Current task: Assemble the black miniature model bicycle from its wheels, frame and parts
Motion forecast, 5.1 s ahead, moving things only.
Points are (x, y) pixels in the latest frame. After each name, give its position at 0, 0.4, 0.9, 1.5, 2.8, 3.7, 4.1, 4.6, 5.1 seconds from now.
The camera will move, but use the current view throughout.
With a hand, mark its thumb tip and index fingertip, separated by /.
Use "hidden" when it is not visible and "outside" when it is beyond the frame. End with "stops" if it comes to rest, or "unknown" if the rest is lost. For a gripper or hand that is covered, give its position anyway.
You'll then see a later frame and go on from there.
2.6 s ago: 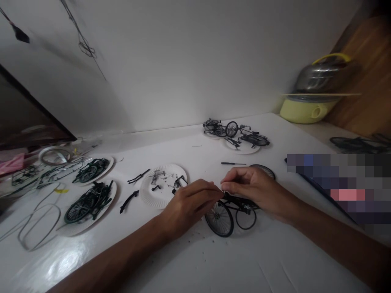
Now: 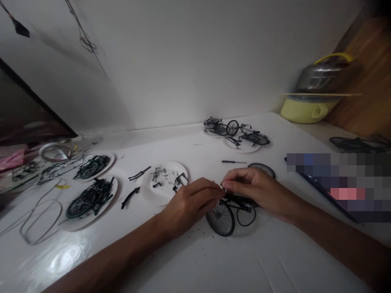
black model bicycle frame with rear wheel: (232, 207) (234, 209) (233, 207) (216, 185) (219, 203) (222, 201) (223, 204) (226, 210) (225, 210)
left hand: (218, 200)/(227, 195) (219, 203)/(228, 198) (218, 201)/(227, 196) (205, 179)/(208, 178) (214, 191)/(218, 190) (216, 194)/(222, 190) (218, 194)/(222, 189) (217, 195)/(219, 192) (215, 198)/(219, 201)
right hand: (222, 184)/(221, 187) (221, 187)/(223, 189) (221, 185)/(221, 186) (239, 190)/(229, 191) (229, 198)/(216, 197) (227, 190)/(220, 187) (227, 192)/(223, 195) (226, 194)/(221, 197) (224, 183)/(221, 179)

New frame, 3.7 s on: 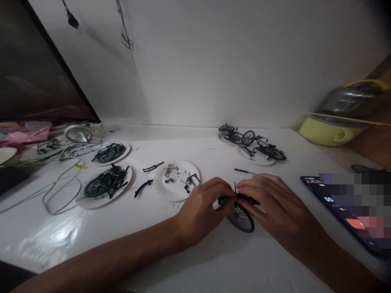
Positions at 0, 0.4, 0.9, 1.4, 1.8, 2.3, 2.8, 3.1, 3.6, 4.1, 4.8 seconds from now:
black model bicycle frame with rear wheel: (238, 208) (239, 211) (242, 218) (240, 217) (243, 221) (241, 220) (242, 216) (249, 207) (252, 205) (254, 206) (250, 210)
left hand: (232, 200)/(240, 198) (233, 200)/(239, 196) (232, 201)/(235, 198) (230, 204)/(235, 208) (234, 207)/(238, 209) (233, 206)/(239, 206) (239, 206)/(245, 201) (237, 205)/(238, 193) (230, 206)/(247, 199) (236, 211)/(248, 202) (231, 200)/(242, 192)
right hand: (244, 198)/(240, 194) (244, 200)/(241, 202) (244, 202)/(239, 203) (242, 191)/(239, 186) (240, 195)/(235, 192) (237, 195)/(236, 198) (240, 191)/(238, 193) (248, 182)/(244, 185) (251, 180)/(247, 183) (252, 179)/(246, 185) (246, 184)/(240, 189)

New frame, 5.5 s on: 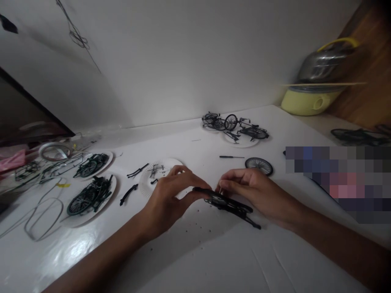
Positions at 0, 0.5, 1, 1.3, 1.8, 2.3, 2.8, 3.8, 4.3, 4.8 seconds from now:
black model bicycle frame with rear wheel: (226, 203) (230, 210) (229, 209) (229, 210) (229, 208) (231, 209) (229, 215) (211, 200) stops
left hand: (210, 196)/(213, 191) (218, 212)/(219, 205) (208, 201)/(211, 203) (211, 201)/(211, 201) (216, 203)/(215, 203) (217, 211)/(223, 200) (217, 207)/(219, 186) (210, 188)/(206, 185) stops
right hand: (218, 180)/(217, 187) (218, 183)/(217, 190) (219, 186)/(220, 192) (219, 186)/(220, 193) (220, 185)/(222, 193) (220, 186)/(223, 193) (224, 190)/(228, 195) (221, 187)/(227, 192) stops

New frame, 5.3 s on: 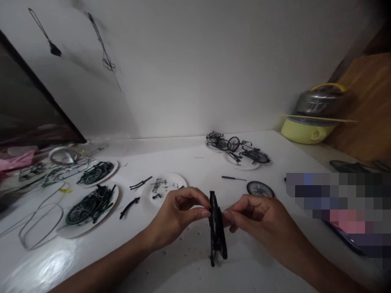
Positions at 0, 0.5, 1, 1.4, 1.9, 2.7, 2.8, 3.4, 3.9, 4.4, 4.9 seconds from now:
black model bicycle frame with rear wheel: (217, 227) (216, 226) (219, 212) (223, 209) (219, 211) (212, 204) (211, 204) (209, 197) (210, 198) stops
left hand: (214, 215)/(210, 209) (214, 212)/(210, 206) (214, 212)/(217, 214) (224, 233)/(224, 216) (215, 215)/(214, 213) (215, 209)/(216, 200) (215, 208)/(216, 201) (215, 209)/(223, 205) (214, 208)/(216, 206) (214, 208)/(217, 204) (211, 206)/(213, 205)
right hand: (224, 213)/(228, 219) (224, 210)/(229, 218) (232, 213)/(237, 219) (229, 217)/(236, 221) (224, 210)/(227, 211) (222, 204)/(216, 200) (221, 204)/(215, 201) (217, 210)/(209, 205) (219, 206)/(211, 201) stops

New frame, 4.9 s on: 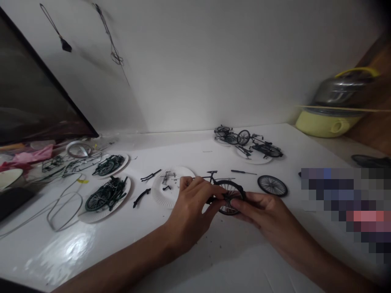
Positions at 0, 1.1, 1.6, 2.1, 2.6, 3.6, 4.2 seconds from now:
black model bicycle frame with rear wheel: (222, 191) (226, 194) (224, 195) (224, 190) (226, 195) (233, 225) (236, 224)
left hand: (223, 198)/(225, 196) (227, 206)/(228, 207) (226, 202)/(230, 201) (212, 188)/(207, 173) (227, 209)/(221, 190) (228, 215)/(234, 204) (220, 212)/(230, 204)
right hand: (230, 199)/(223, 190) (229, 204)/(222, 201) (231, 197)/(222, 197) (236, 198)/(231, 190) (241, 205)/(241, 193) (246, 206)/(247, 199) (239, 204)/(237, 191)

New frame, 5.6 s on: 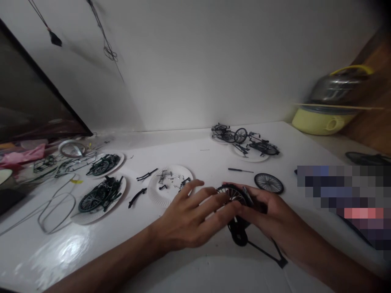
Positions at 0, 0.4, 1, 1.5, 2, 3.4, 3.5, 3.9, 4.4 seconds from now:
black model bicycle frame with rear wheel: (241, 221) (240, 216) (237, 223) (233, 223) (232, 217) (235, 231) (232, 233) (229, 232) (229, 231)
left hand: (227, 217)/(235, 202) (214, 198)/(216, 187) (216, 202)/(224, 193) (227, 213)/(230, 201) (214, 199)/(220, 192) (230, 222)/(238, 220) (228, 215)/(233, 212) (223, 207)/(224, 209) (221, 208)/(224, 213)
right hand: (232, 200)/(223, 183) (233, 198)/(225, 182) (228, 210)/(217, 188) (226, 212)/(214, 187) (227, 210)/(217, 184) (223, 211)/(214, 201) (223, 212)/(212, 200) (224, 211)/(211, 197) (225, 207)/(214, 197)

